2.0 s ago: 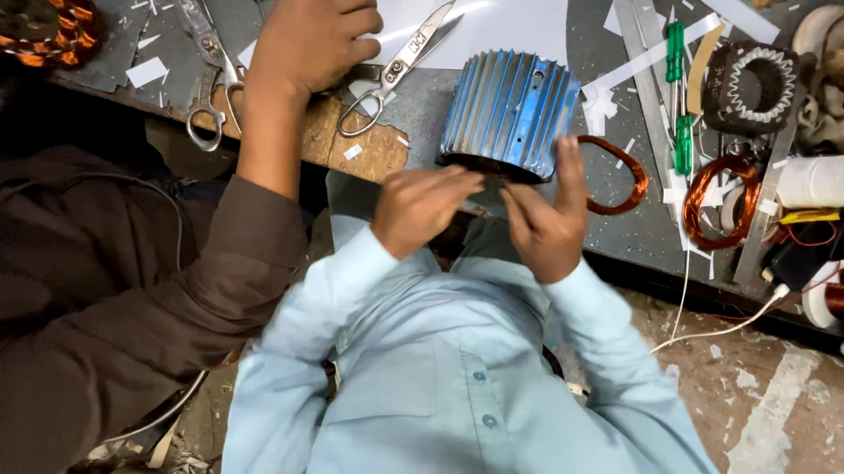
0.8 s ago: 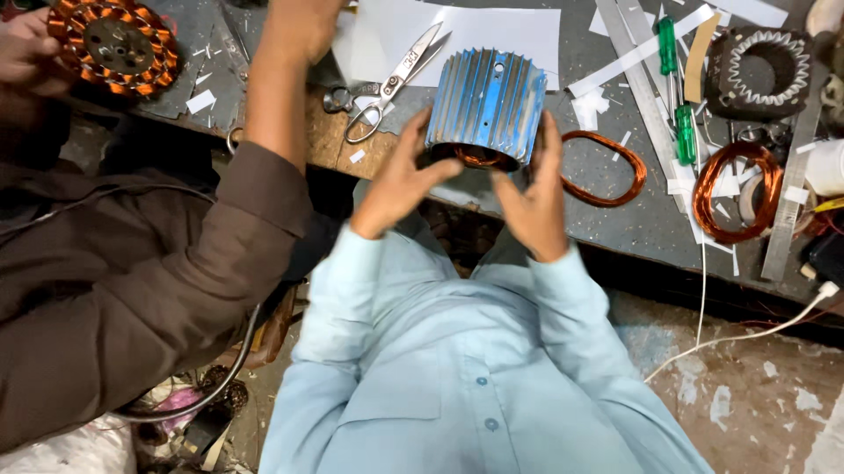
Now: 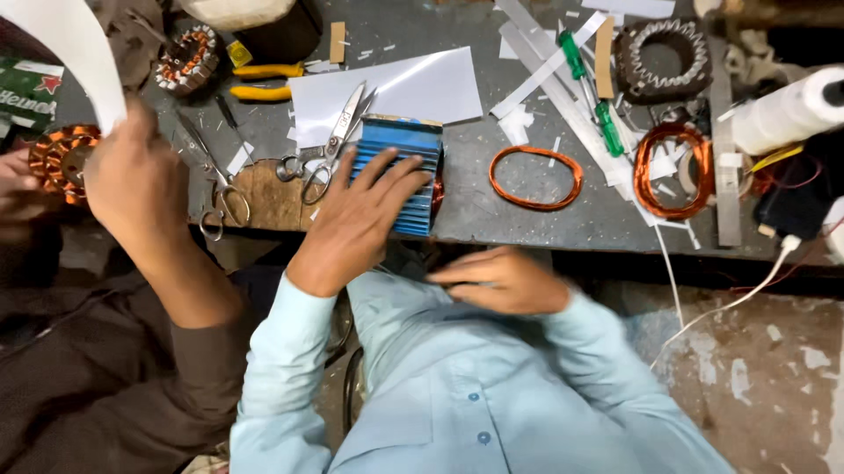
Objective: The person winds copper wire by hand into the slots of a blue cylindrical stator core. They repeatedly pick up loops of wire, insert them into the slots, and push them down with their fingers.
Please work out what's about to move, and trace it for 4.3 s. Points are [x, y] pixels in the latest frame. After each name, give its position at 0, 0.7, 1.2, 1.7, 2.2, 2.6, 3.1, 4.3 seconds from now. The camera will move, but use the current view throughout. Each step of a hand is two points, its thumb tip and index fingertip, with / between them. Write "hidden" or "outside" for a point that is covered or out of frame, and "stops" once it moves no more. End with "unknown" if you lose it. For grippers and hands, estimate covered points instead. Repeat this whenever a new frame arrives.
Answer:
thin copper wire loop: [535, 178] [582, 177] [549, 276] [498, 275] [484, 286] [458, 283] [462, 295] [482, 333]
left hand: [381, 218]/[427, 171] [496, 288]/[495, 264] [494, 257]/[490, 191] [464, 269]/[469, 243] [445, 268]/[463, 257] [422, 260]/[439, 250] [435, 267]/[452, 258] [446, 374]/[420, 339]
right hand: [466, 297]/[445, 281] [620, 186]/[611, 170] [589, 257]/[574, 246] [531, 258]/[518, 246] [504, 273]/[496, 262] [534, 294]/[520, 283] [511, 322]/[491, 295] [538, 356]/[528, 328]

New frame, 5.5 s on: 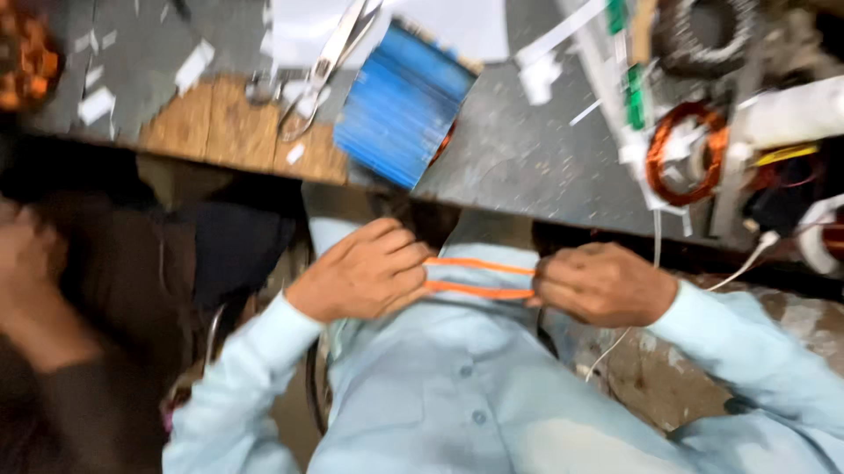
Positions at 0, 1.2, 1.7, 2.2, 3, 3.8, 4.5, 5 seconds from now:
blue finned stator housing: [405, 104] [405, 104] [405, 104] [405, 104] [405, 104] [405, 104] [400, 111] [364, 105]
thin copper wire loop: [480, 278] [576, 141] [558, 111] [475, 66] [464, 73] [465, 102] [459, 130] [429, 137]
left hand: [419, 295]/[407, 279] [529, 129]/[570, 106] [545, 84]/[566, 69] [451, 33]/[474, 16] [449, 102]/[450, 87] [434, 136]/[414, 87] [388, 212]/[355, 105] [279, 124]/[287, 110]
right hand: [534, 306]/[552, 290] [600, 169]/[618, 178] [559, 149]/[576, 148] [458, 96]/[468, 79] [462, 123]/[466, 104] [464, 135]/[471, 121] [486, 135]/[499, 134] [443, 163]/[447, 158]

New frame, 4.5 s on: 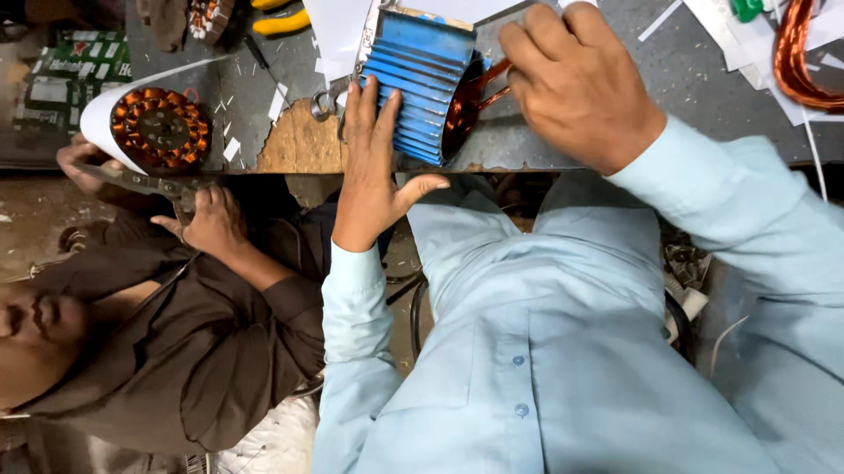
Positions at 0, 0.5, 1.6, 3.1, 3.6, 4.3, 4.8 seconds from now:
blue finned stator housing: [417, 87] [413, 89] [416, 92] [444, 79] [442, 80] [420, 87] [416, 106]
thin copper wire loop: [488, 86] [476, 100] [483, 91] [482, 102] [481, 106] [469, 108] [486, 104]
left hand: [449, 187]/[390, 93] [353, 128]/[357, 114] [395, 96]/[390, 96] [399, 109]/[391, 105] [403, 108]/[399, 99] [386, 111]/[391, 102] [416, 32]/outside
right hand: [521, 81]/[535, 74] [497, 124]/[502, 117] [485, 119]/[494, 116] [467, 122]/[468, 111] [467, 126]/[470, 117] [478, 144]/[467, 137] [637, 30]/outside

